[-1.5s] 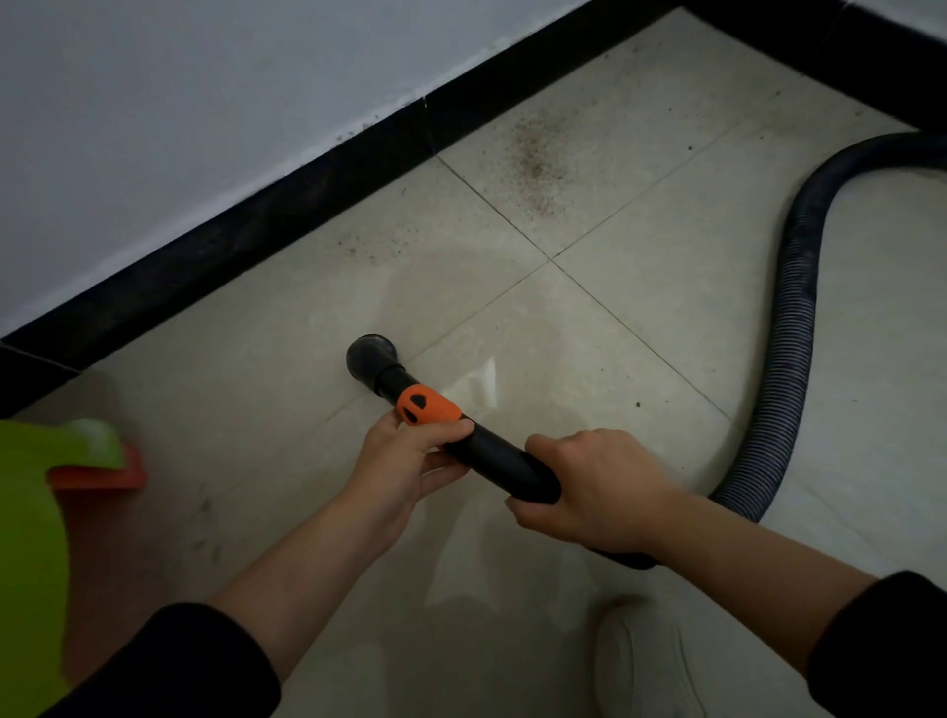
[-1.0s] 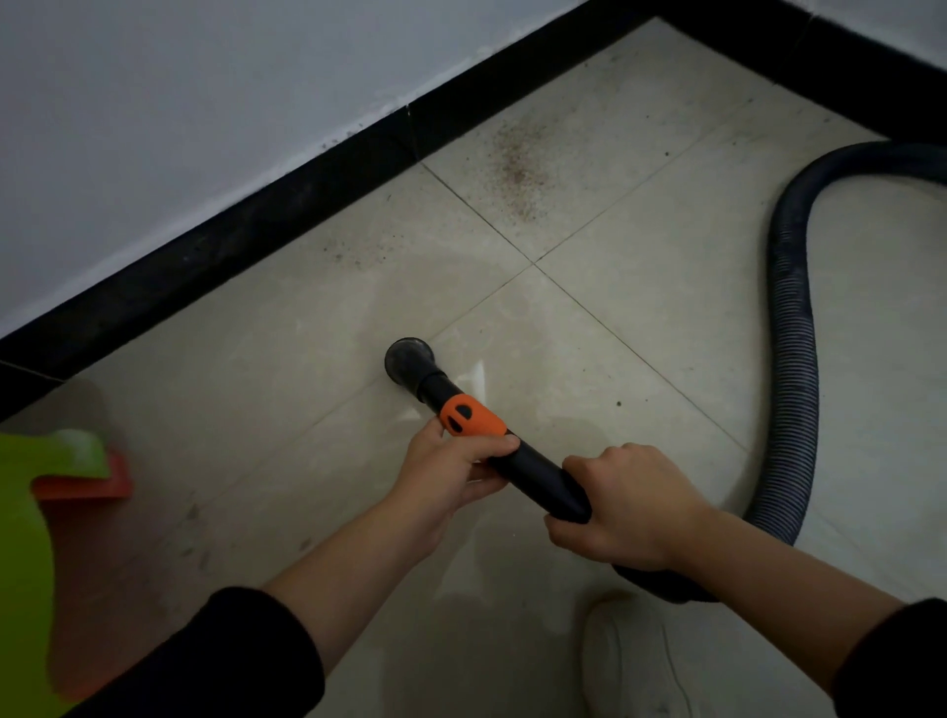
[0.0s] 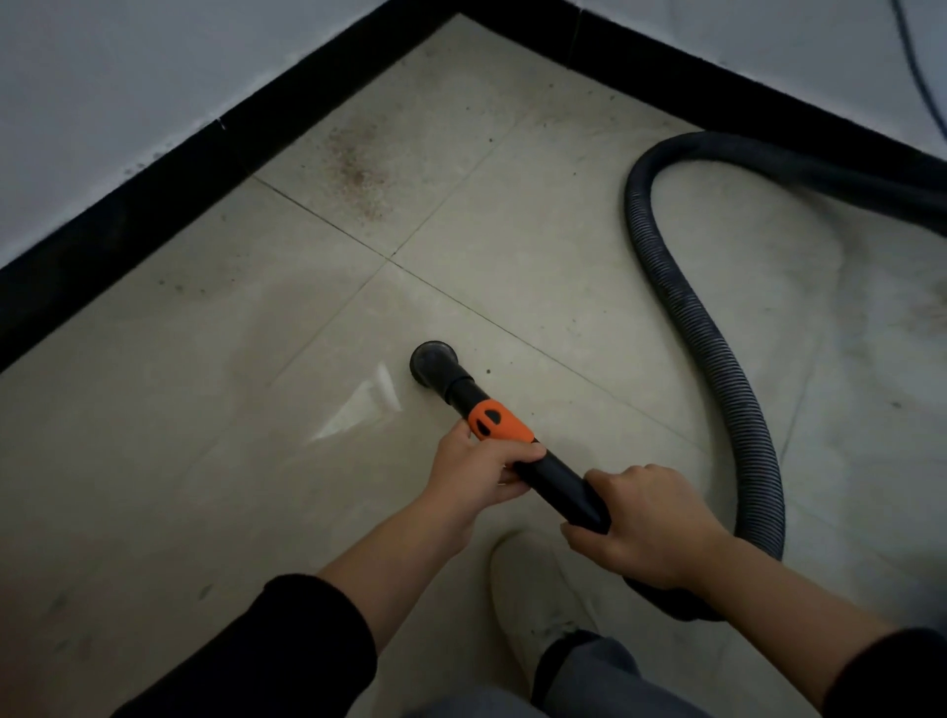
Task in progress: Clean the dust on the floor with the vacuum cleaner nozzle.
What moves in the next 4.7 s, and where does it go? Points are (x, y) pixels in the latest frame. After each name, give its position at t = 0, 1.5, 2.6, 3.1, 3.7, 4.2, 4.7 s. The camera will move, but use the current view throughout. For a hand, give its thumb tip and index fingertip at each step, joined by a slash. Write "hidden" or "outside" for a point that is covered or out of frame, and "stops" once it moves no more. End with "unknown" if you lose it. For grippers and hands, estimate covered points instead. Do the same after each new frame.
black vacuum hose and nozzle with orange collar: (539, 466) (453, 360) (308, 322) (287, 317) (261, 323) (226, 343) (197, 372)
left hand: (540, 450)/(519, 426) (457, 344)/(445, 328) (312, 308)/(301, 289) (261, 285)/(269, 297) (228, 296)/(234, 305) (189, 320)/(196, 327) (147, 354)/(155, 353)
right hand: (558, 519)/(590, 507) (466, 408)/(498, 402) (314, 369)/(338, 337) (300, 366)/(322, 339) (275, 371)/(296, 343) (248, 387)/(263, 356) (227, 403)/(235, 374)

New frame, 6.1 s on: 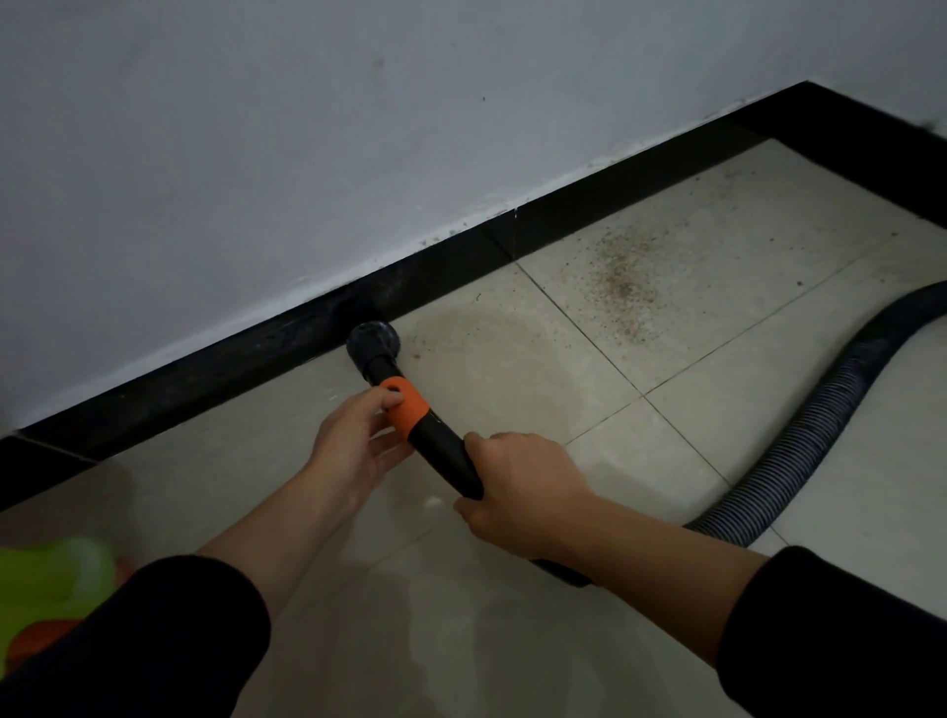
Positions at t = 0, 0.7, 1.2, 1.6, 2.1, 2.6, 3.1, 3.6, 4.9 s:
black vacuum hose and nozzle with orange collar: (431, 435) (471, 434) (461, 412) (467, 397) (489, 382) (494, 397) (511, 418) (556, 433) (586, 423)
left hand: (399, 399)/(400, 393) (442, 393)/(440, 390) (435, 373)/(431, 371) (445, 358)/(439, 357) (467, 342)/(463, 342) (471, 355)/(470, 353) (489, 373)/(486, 370) (536, 384)/(532, 385) (579, 374)/(551, 383)
right hand: (454, 487)/(465, 456) (493, 492)/(503, 461) (480, 464)/(492, 435) (485, 450)/(495, 424) (501, 435)/(512, 414) (512, 450)/(522, 429) (530, 478)/(542, 456) (575, 499)/(587, 477) (595, 489)/(616, 477)

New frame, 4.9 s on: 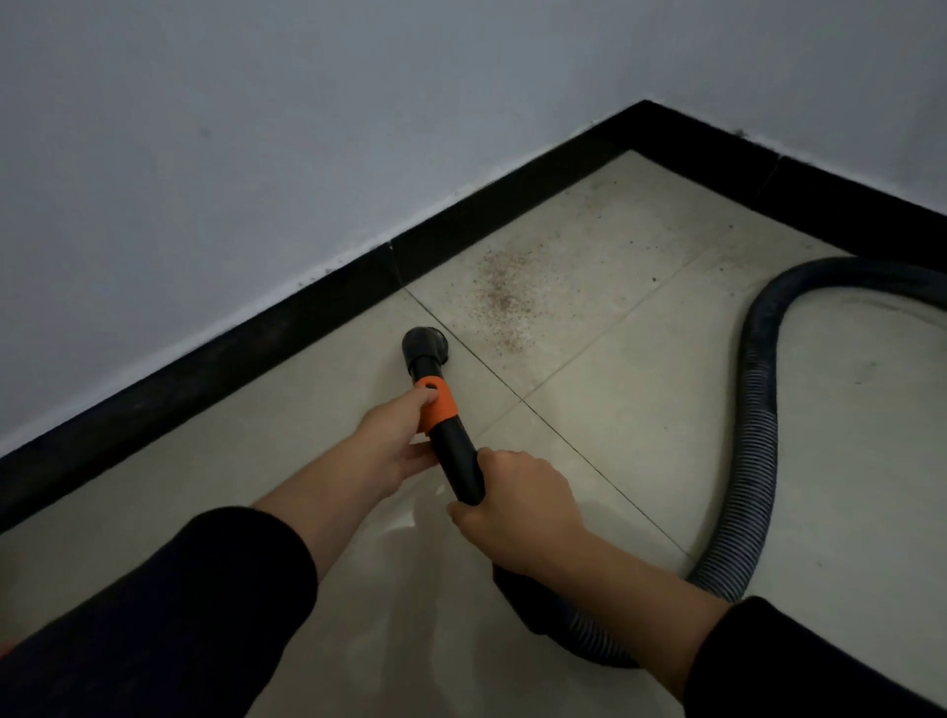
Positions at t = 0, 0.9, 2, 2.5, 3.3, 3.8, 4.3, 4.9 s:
black vacuum hose and nozzle with orange collar: (448, 437) (398, 369) (423, 357) (443, 379) (484, 423) (509, 447) (535, 476) (574, 512)
left hand: (438, 393)/(425, 403) (389, 332)/(382, 346) (414, 321)/(412, 328) (435, 341)/(432, 349) (472, 376)/(464, 383) (496, 398)/(493, 404) (520, 419)/(516, 427) (561, 450)/(557, 455)
right hand: (451, 497)/(472, 482) (394, 417)/(414, 407) (418, 402)/(438, 393) (438, 430)/(460, 418) (480, 487)/(506, 466) (507, 519)/(534, 495) (531, 550)/(562, 523) (564, 597)/(601, 563)

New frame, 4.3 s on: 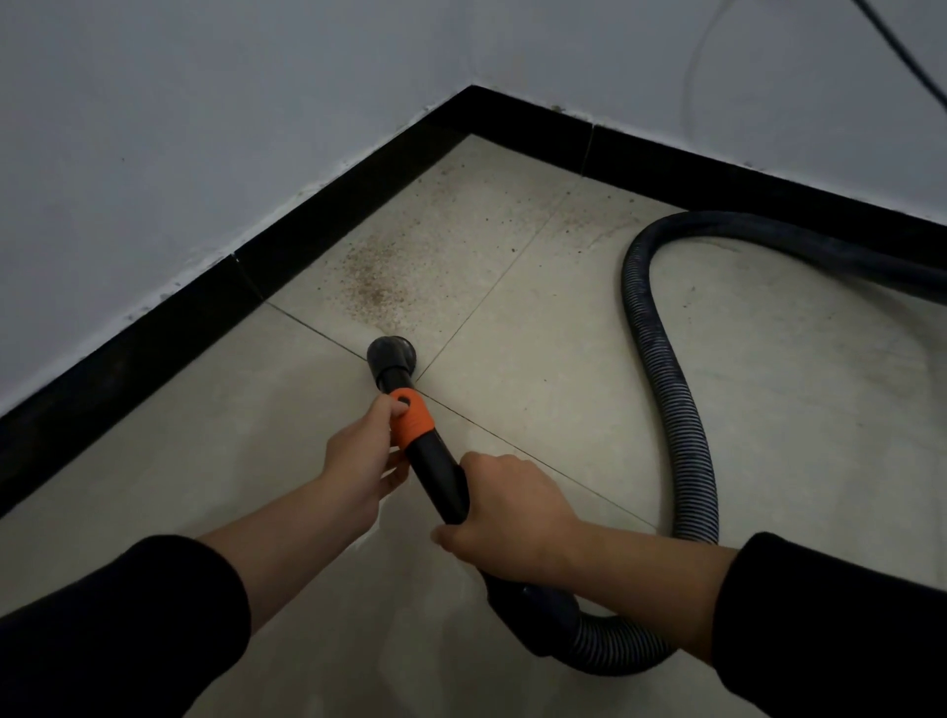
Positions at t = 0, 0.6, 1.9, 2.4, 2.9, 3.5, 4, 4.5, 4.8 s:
black vacuum hose and nozzle with orange collar: (426, 452) (468, 474) (407, 413) (370, 395) (339, 369) (306, 342) (290, 333) (303, 320) (306, 314)
left hand: (402, 402)/(402, 412) (446, 421)/(446, 427) (394, 368)/(393, 377) (360, 353)/(359, 359) (328, 330)/(328, 335) (296, 308)/(299, 312) (280, 299)/(280, 303) (292, 287)/(298, 291) (298, 281)/(303, 288)
right hand: (433, 522)/(458, 487) (471, 554)/(498, 512) (397, 482)/(425, 447) (362, 461)/(388, 427) (326, 426)/(354, 401) (292, 395)/(318, 373) (276, 386)/(302, 362) (291, 370)/(313, 345) (297, 363)/(316, 338)

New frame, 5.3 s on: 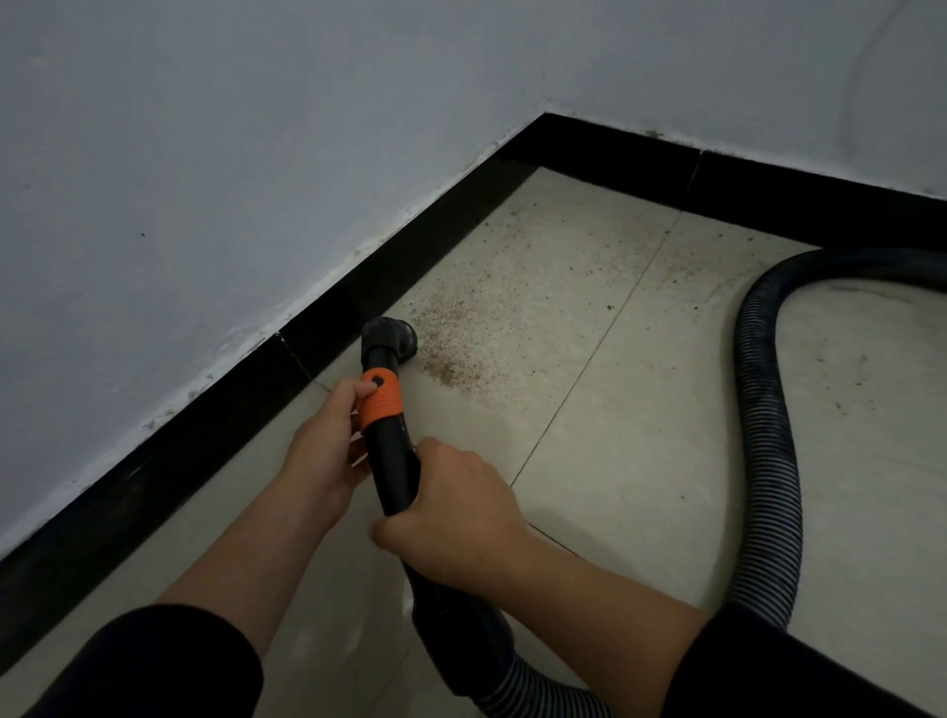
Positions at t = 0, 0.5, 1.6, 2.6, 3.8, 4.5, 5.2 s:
black vacuum hose and nozzle with orange collar: (386, 435) (413, 457) (545, 529) (705, 613) (579, 481) (558, 450) (549, 437)
left hand: (374, 386)/(381, 388) (399, 403)/(402, 407) (521, 462)/(518, 469) (663, 521)/(655, 533) (559, 417)/(551, 428) (540, 388)/(530, 407) (533, 376)/(520, 394)
right hand: (376, 519)/(403, 479) (404, 547)/(430, 502) (549, 646)/(579, 591) outside/(761, 696) (571, 589)/(608, 544) (557, 547)/(583, 501) (544, 526)/(570, 478)

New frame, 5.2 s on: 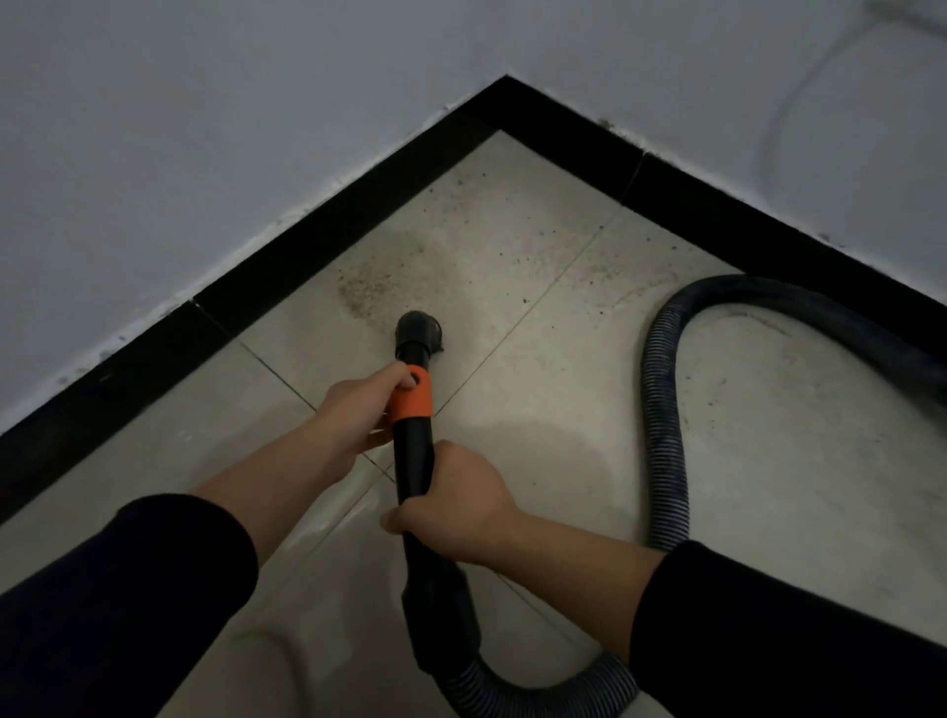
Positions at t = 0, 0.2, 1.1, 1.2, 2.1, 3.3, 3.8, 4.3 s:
black vacuum hose and nozzle with orange collar: (413, 437) (391, 425) (339, 384) (333, 381) (308, 349) (356, 367) (388, 380) (418, 391)
left hand: (412, 380)/(407, 389) (390, 370)/(389, 380) (336, 333)/(334, 342) (330, 330)/(327, 340) (308, 302)/(308, 307) (356, 321)/(357, 329) (390, 332)/(387, 341) (419, 344)/(413, 351)
right hand: (382, 514)/(416, 476) (361, 501)/(395, 461) (304, 451)/(341, 420) (300, 448)/(335, 416) (279, 409)/(307, 383) (324, 426)/(357, 396) (355, 441)/(388, 412) (383, 455)/(419, 425)

